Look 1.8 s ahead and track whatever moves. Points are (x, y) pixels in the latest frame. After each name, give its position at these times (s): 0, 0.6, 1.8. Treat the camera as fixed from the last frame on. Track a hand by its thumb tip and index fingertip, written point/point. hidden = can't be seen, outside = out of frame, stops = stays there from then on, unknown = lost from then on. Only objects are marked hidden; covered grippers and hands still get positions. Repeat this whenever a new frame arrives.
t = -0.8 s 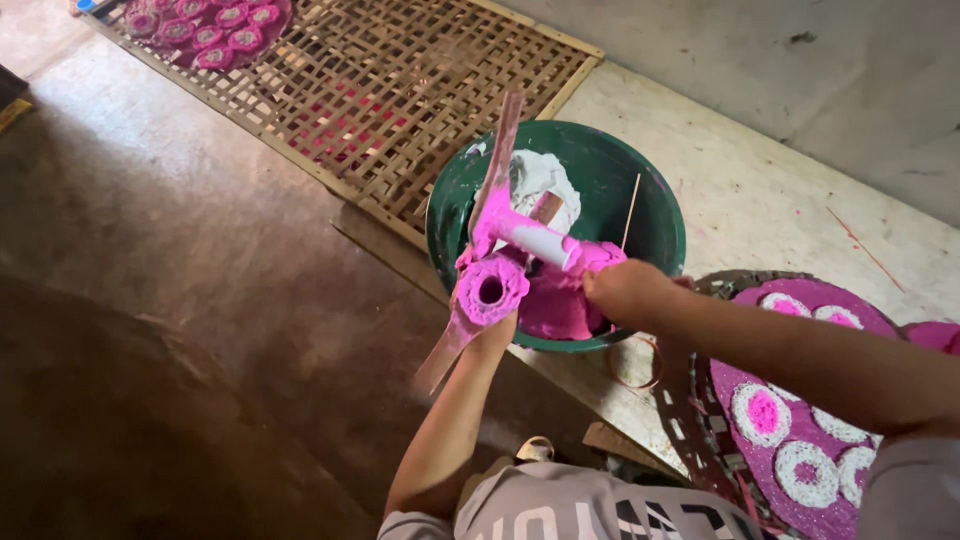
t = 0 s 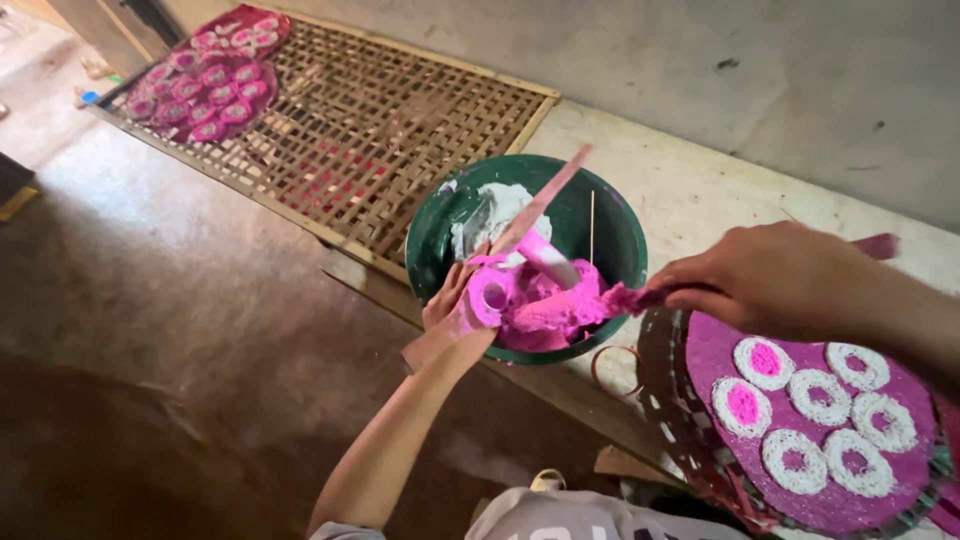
wooden-handled dough press: (492, 280) (539, 319) (484, 262)
wooden spatula coated in pink dough: (615, 303) (655, 332) (568, 261)
left hand: (501, 292)/(491, 245) (545, 348)/(545, 308) (503, 277)/(488, 246)
right hand: (673, 303)/(650, 296) (612, 361)/(582, 334) (621, 298)/(607, 265)

